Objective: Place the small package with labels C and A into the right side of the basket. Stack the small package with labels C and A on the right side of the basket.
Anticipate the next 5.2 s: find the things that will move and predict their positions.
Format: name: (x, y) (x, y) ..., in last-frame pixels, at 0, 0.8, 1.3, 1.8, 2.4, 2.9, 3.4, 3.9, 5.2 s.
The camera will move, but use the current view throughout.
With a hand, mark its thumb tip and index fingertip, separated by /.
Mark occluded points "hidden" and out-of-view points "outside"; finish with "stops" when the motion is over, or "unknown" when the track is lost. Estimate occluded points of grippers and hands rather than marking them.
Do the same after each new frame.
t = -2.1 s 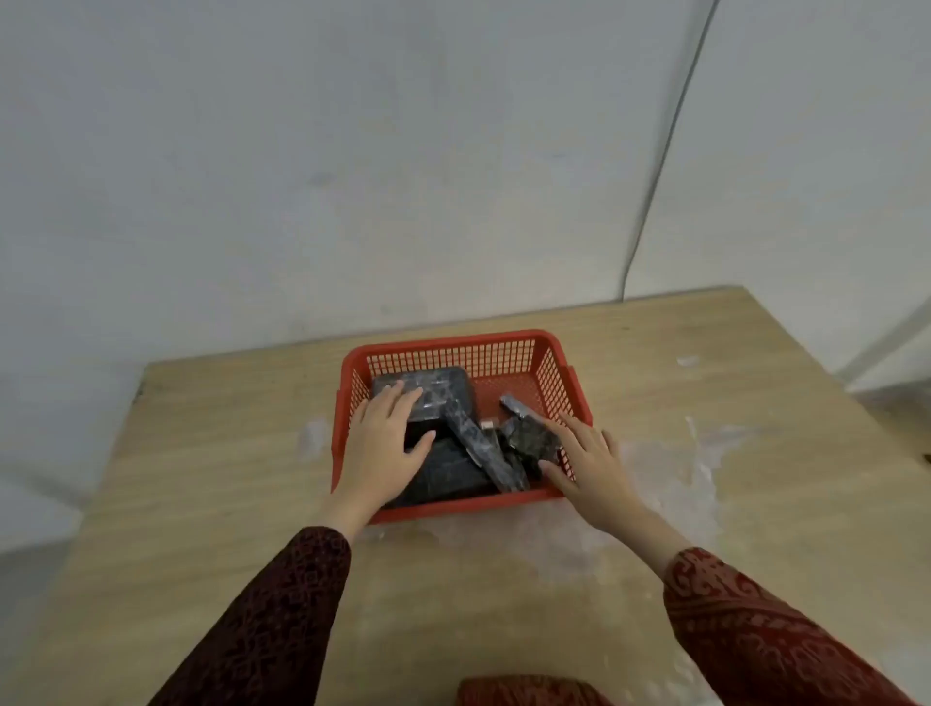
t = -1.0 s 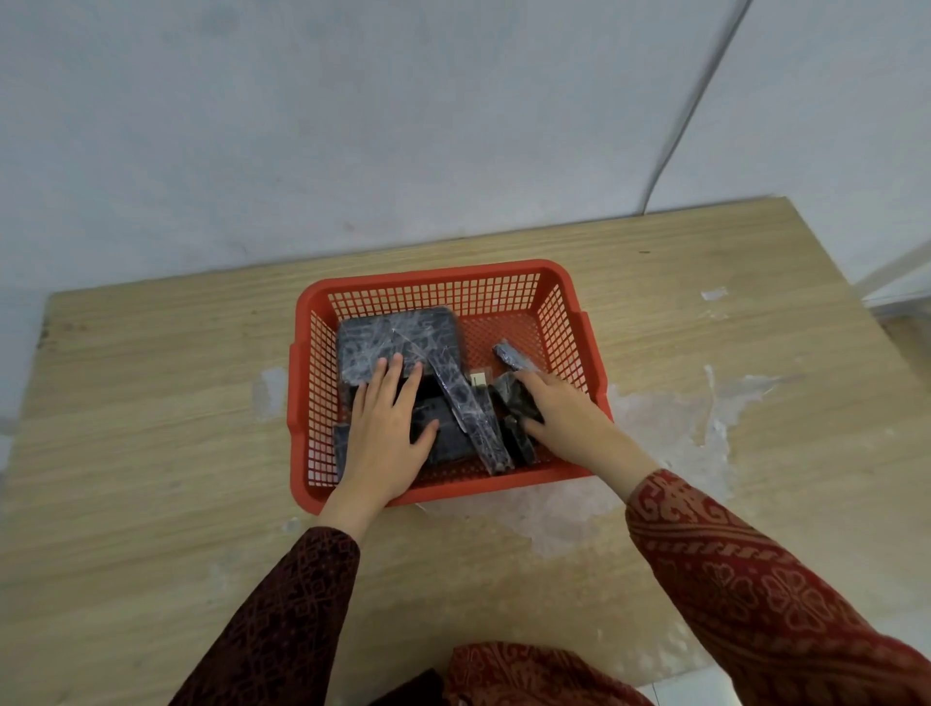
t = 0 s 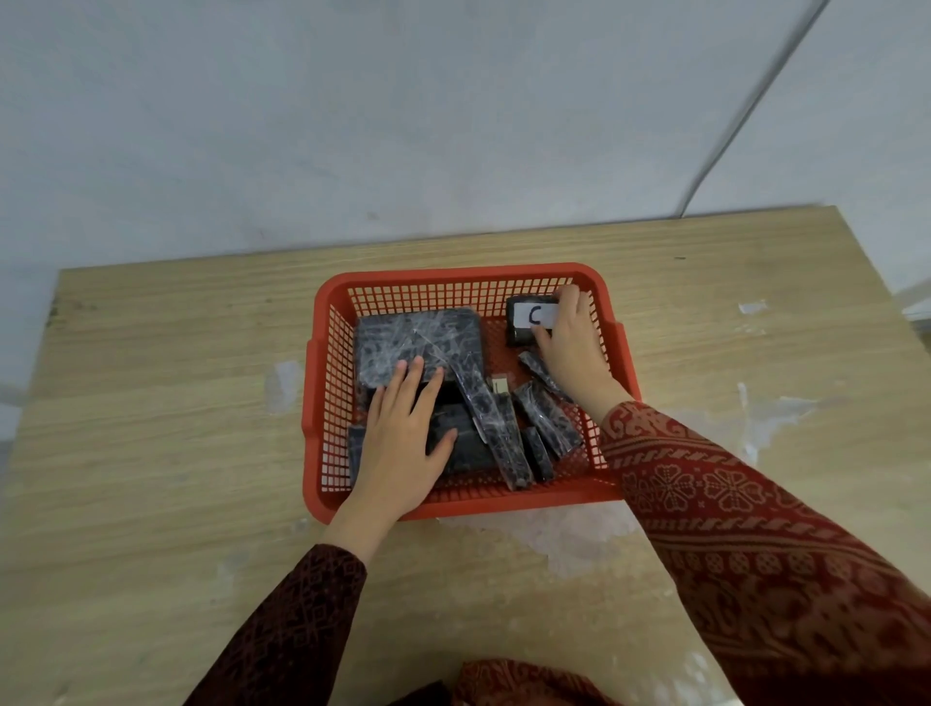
small slim black package labeled A: (541, 373) (538, 377) (536, 380) (532, 363) (534, 355) (524, 366) (537, 372) stops
long thin black package labeled B: (492, 422) (492, 422) (492, 422) (492, 422) (492, 422) (492, 422) (491, 416) (700, 514) (731, 655)
left hand: (454, 424)/(439, 364) (450, 486)/(438, 474) (447, 487)/(436, 483) stops
right hand: (541, 331)/(557, 306) (524, 358)/(542, 319) (520, 390)/(543, 372) (534, 373)/(540, 357) (528, 351)/(521, 337) (533, 358)/(530, 347) (492, 433)/(509, 387) (672, 515)/(692, 485) (566, 385)/(544, 374)

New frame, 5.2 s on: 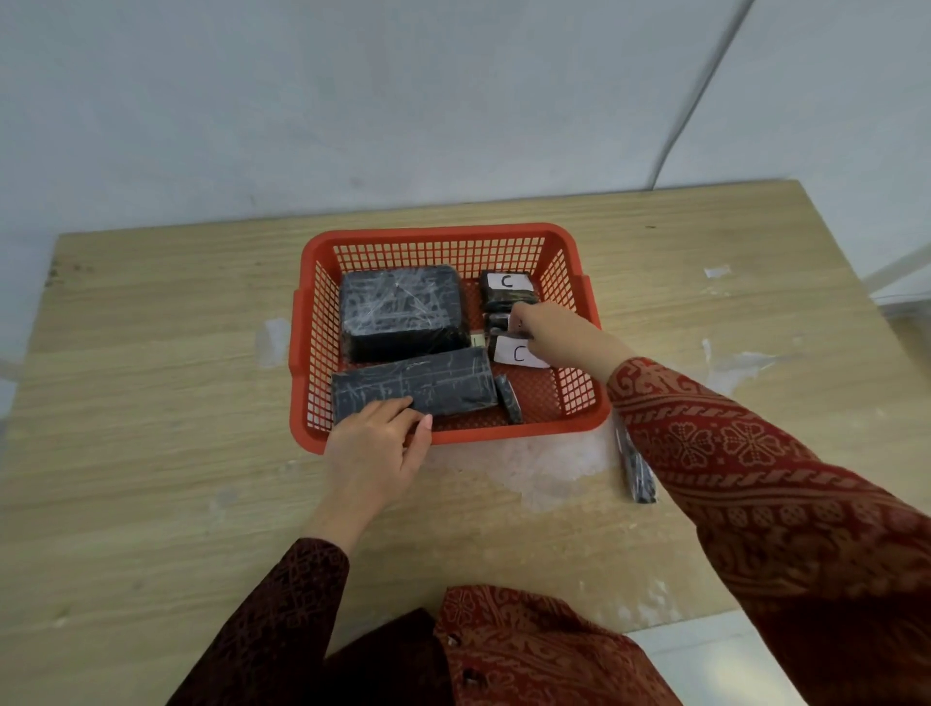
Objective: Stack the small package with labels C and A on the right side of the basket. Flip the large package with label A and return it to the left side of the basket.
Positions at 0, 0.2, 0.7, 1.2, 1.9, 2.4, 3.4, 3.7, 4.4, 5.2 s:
tiny black package labeled A: (508, 399) (508, 399) (507, 395) (517, 359) (528, 375) stops
large wide black package labeled A: (403, 309) (403, 309) (403, 309) (403, 309) (403, 309) (403, 309) (416, 269) (421, 320) (436, 354) (412, 298)
left hand: (425, 416)/(415, 422) (425, 417)/(415, 421) (426, 418)/(415, 423) (425, 418)/(416, 423) (426, 418)/(417, 421) (425, 418)/(416, 424) (345, 251)/(334, 240) (378, 313)/(352, 263) (400, 282)/(382, 233) (361, 279)/(338, 267)
right hand: (538, 336)/(519, 328) (531, 345)/(517, 328) (502, 405)/(523, 407) (518, 377)/(527, 360) (525, 361)/(524, 340) (542, 349)/(519, 330) (458, 315)/(465, 239) (475, 287)/(467, 287) (444, 268)/(439, 238) (471, 318)/(495, 297)

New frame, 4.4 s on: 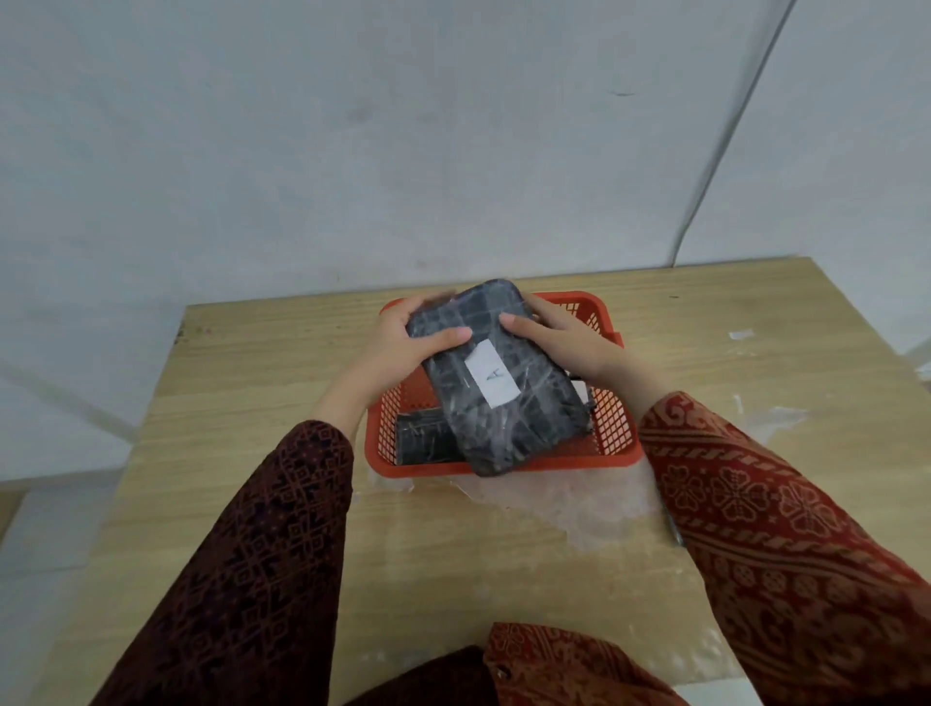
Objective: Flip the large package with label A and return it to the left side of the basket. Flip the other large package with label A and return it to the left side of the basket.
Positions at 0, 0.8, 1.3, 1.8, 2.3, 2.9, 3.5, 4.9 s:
large wide black package labeled A: (498, 376) (475, 345) (460, 342) stops
large oblong black package labeled A: (429, 437) (429, 437) (429, 437) (429, 437) (474, 422) (483, 377) (480, 354) (469, 410)
left hand: (469, 325)/(454, 291) (429, 332)/(409, 325) (461, 375)/(426, 335) (439, 387)/(426, 342) (458, 451)/(449, 405) (429, 380)/(412, 360) (461, 374)/(456, 366) (434, 443)/(420, 403)
right hand: (501, 316)/(495, 297) (518, 366)/(538, 350) (490, 375)/(503, 347) (476, 395)/(494, 345) (529, 455)/(498, 401) (538, 355)/(531, 347) (513, 306)/(507, 300) (514, 421)/(533, 400)

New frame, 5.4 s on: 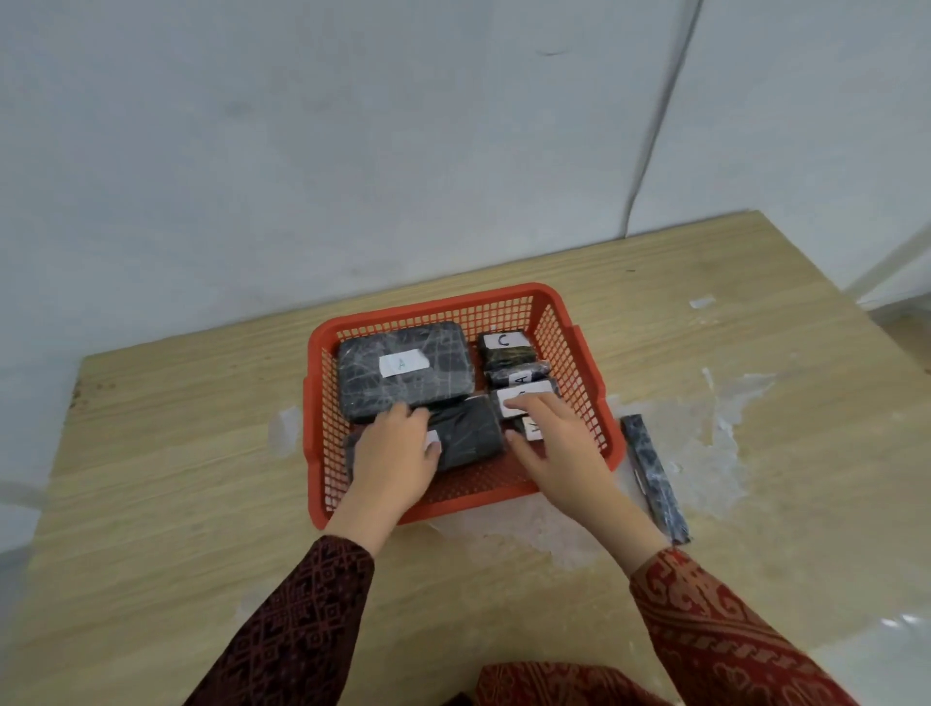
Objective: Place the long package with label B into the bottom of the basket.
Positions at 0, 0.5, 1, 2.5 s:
long thin black package labeled B: (655, 479) (662, 493) (713, 426) (518, 468)
left hand: (451, 433)/(441, 407) (642, 459)/(661, 441) (669, 414)/(673, 396) (486, 468)/(456, 498)
right hand: (518, 432)/(514, 403) (658, 533)/(673, 506) (753, 440)/(739, 438) (548, 441)/(557, 445)

